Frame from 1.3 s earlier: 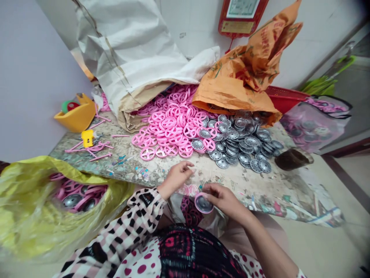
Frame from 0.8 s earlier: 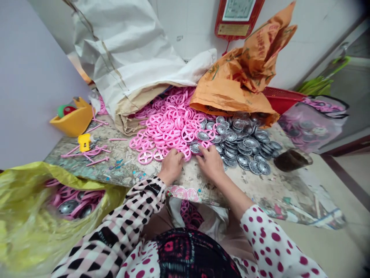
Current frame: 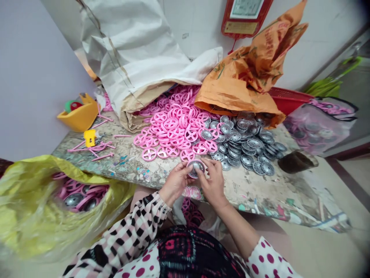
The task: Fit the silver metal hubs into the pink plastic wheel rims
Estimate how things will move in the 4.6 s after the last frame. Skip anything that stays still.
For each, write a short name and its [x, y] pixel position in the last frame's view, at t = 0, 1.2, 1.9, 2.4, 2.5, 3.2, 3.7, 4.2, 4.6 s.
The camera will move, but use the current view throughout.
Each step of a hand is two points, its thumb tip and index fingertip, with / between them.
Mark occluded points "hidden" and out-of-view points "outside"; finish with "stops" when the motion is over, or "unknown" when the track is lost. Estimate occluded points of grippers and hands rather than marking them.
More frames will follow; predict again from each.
pink wheel rim: [187, 155] [189, 159] [198, 167] [204, 178] [204, 179] [198, 214] hidden hidden hidden
silver metal hub: [225, 164] [223, 164] [218, 178] [204, 179] [204, 180] [199, 217] hidden hidden hidden
pink wheel rim: hidden hidden [188, 153] [188, 153] [188, 153] [188, 153] [196, 175] [195, 176] [203, 182]
silver metal hub: [217, 155] [217, 155] [217, 155] [217, 155] [217, 155] [217, 155] [213, 165] [216, 171] [219, 177]
left hand: [195, 166]/[192, 164] [189, 168]/[189, 167] [200, 176]/[194, 162] [207, 177]/[203, 172] [207, 176]/[202, 173] [190, 166]/[190, 158] [195, 170]/[190, 172] [196, 184]/[193, 169] [194, 179]/[196, 169]
right hand: [199, 168]/[201, 158] [220, 170]/[221, 165] [216, 177]/[219, 173] [210, 175]/[213, 175] [210, 176]/[213, 172] [210, 187]/[208, 183] [213, 168]/[214, 166] [214, 173]/[217, 165] [221, 171]/[226, 171]

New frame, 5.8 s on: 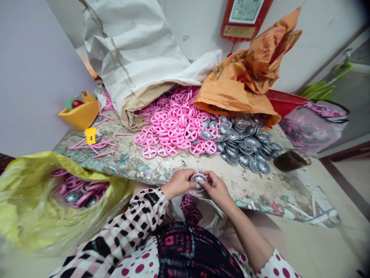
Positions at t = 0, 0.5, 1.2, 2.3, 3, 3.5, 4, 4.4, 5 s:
pink wheel rim: hidden hidden hidden [198, 176] [195, 168] [202, 177] [203, 186] [205, 182] [207, 203]
silver metal hub: hidden hidden hidden [203, 165] [211, 171] [202, 179] [203, 187] [205, 182] [207, 205]
left hand: [199, 186]/[197, 181] [195, 178]/[197, 178] [198, 181]/[198, 179] [198, 174]/[196, 171] [195, 166]/[192, 166] [203, 176]/[200, 174] [208, 184]/[201, 182] [207, 181]/[200, 178] [193, 173]/[192, 167]
right hand: [201, 181]/[200, 177] [199, 180]/[199, 177] [211, 170]/[210, 164] [204, 171]/[201, 170] [212, 168]/[215, 167] [206, 175]/[211, 170] [206, 184]/[207, 180] [206, 185]/[208, 176] [209, 200]/[205, 189]

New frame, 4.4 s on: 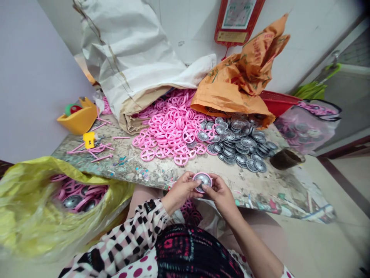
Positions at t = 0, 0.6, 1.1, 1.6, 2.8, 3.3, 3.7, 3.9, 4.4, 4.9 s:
pink wheel rim: [202, 182] [205, 203] hidden hidden hidden hidden hidden hidden hidden hidden
silver metal hub: [202, 182] [205, 205] hidden hidden hidden hidden hidden hidden hidden hidden
pink wheel rim: [181, 158] [181, 158] [183, 163] [188, 174] [190, 178] [189, 181] [192, 186] [200, 183] [204, 189] [203, 194]
silver metal hub: hidden hidden hidden hidden [223, 174] [196, 183] [193, 187] [200, 184] [204, 190] [203, 195]
pink wheel rim: hidden hidden [199, 149] [206, 169] stops
left hand: [204, 181]/[197, 178] [190, 173]/[189, 168] [181, 171]/[183, 171] [192, 179]/[188, 165] [191, 170]/[190, 170] [195, 170]/[199, 171] [192, 172]/[197, 177] [194, 171]/[202, 176] [206, 184]/[206, 183] [206, 188]/[204, 190]
right hand: [203, 185]/[205, 176] [207, 200]/[203, 189] [201, 157]/[201, 152] [213, 159]/[213, 157] [223, 170]/[225, 167] [199, 181]/[202, 180] [198, 184]/[201, 183] [203, 182]/[207, 179] [205, 186]/[207, 179] [204, 189]/[206, 190]

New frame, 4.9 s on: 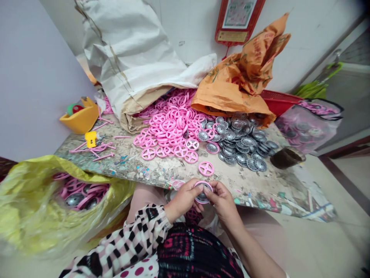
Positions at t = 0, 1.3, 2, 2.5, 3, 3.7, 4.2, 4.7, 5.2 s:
pink wheel rim: [203, 192] [204, 194] [202, 209] hidden hidden hidden hidden hidden hidden
pink wheel rim: [206, 168] [206, 168] [206, 168] [195, 174] [193, 177] [195, 178] [199, 183] [202, 188] [203, 193]
silver metal hub: hidden hidden hidden hidden hidden [218, 167] [199, 184] [202, 188] [203, 195]
left hand: [206, 186]/[204, 188] [206, 189]/[203, 190] [200, 190]/[200, 189] [193, 176]/[193, 176] [192, 178]/[191, 177] [192, 179]/[193, 177] [200, 180]/[199, 178] [207, 193]/[203, 184] [207, 189]/[205, 189]
right hand: [204, 188]/[206, 188] [209, 191]/[206, 186] [213, 193]/[210, 189] [200, 182]/[195, 181] [227, 162]/[230, 161] [224, 166]/[221, 163] [203, 180]/[200, 173] [206, 182]/[205, 177] [204, 186]/[208, 187]

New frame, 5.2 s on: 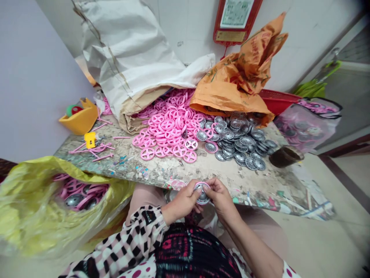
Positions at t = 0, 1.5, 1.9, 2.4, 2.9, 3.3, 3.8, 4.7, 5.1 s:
pink wheel rim: [202, 192] [205, 195] [206, 189] [204, 191] [205, 203] hidden hidden hidden hidden
silver metal hub: [202, 194] [205, 198] [206, 189] [204, 193] [205, 205] hidden hidden hidden hidden
pink wheel rim: [190, 156] [190, 156] [190, 156] [190, 156] [190, 156] [190, 156] [188, 165] stops
pink wheel with silver hub: [191, 144] [191, 144] [191, 144] [191, 144] [191, 144] [191, 144] [191, 144] [190, 146] [192, 156]
left hand: [205, 188]/[203, 189] [206, 190]/[204, 191] [206, 184]/[201, 184] [206, 188]/[204, 186] [202, 197]/[202, 193] [187, 172]/[189, 169] [184, 172]/[187, 167] [187, 174]/[188, 174] [184, 166]/[183, 161]
right hand: [202, 185]/[206, 186] [208, 192]/[204, 189] [209, 192]/[210, 182] [210, 191]/[207, 186] [208, 200]/[203, 196] [205, 183]/[202, 184] [190, 171]/[189, 171] [189, 150]/[188, 143] [197, 156]/[195, 149]

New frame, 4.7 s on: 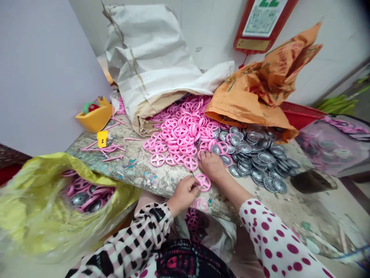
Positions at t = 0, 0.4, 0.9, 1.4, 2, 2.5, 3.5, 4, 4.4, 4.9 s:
pink wheel with silver hub: [203, 156] [208, 169] [211, 193] [212, 193] [216, 225] hidden hidden hidden hidden hidden
pink wheel rim: hidden hidden hidden hidden hidden [224, 153] [201, 186] [204, 186] [210, 198] [213, 206]
silver metal hub: [216, 150] [216, 150] [216, 150] [216, 150] [216, 150] [216, 150] [216, 160] [221, 174] [218, 208] [223, 218]
left hand: [199, 188]/[200, 188] [197, 178]/[196, 172] [210, 189]/[205, 187] [208, 187]/[204, 186] [202, 186]/[197, 182] [198, 185]/[195, 181] [194, 183]/[192, 178] [199, 190]/[199, 182] [214, 199]/[206, 190] [220, 208]/[210, 200]
right hand: [201, 160]/[201, 152] [212, 169]/[210, 161] [213, 189]/[207, 182] [226, 187]/[217, 184] [218, 216]/[213, 211] [222, 156]/[226, 150] [212, 166]/[214, 160] [226, 173]/[224, 167] [218, 196]/[215, 190] [216, 201]/[214, 198]

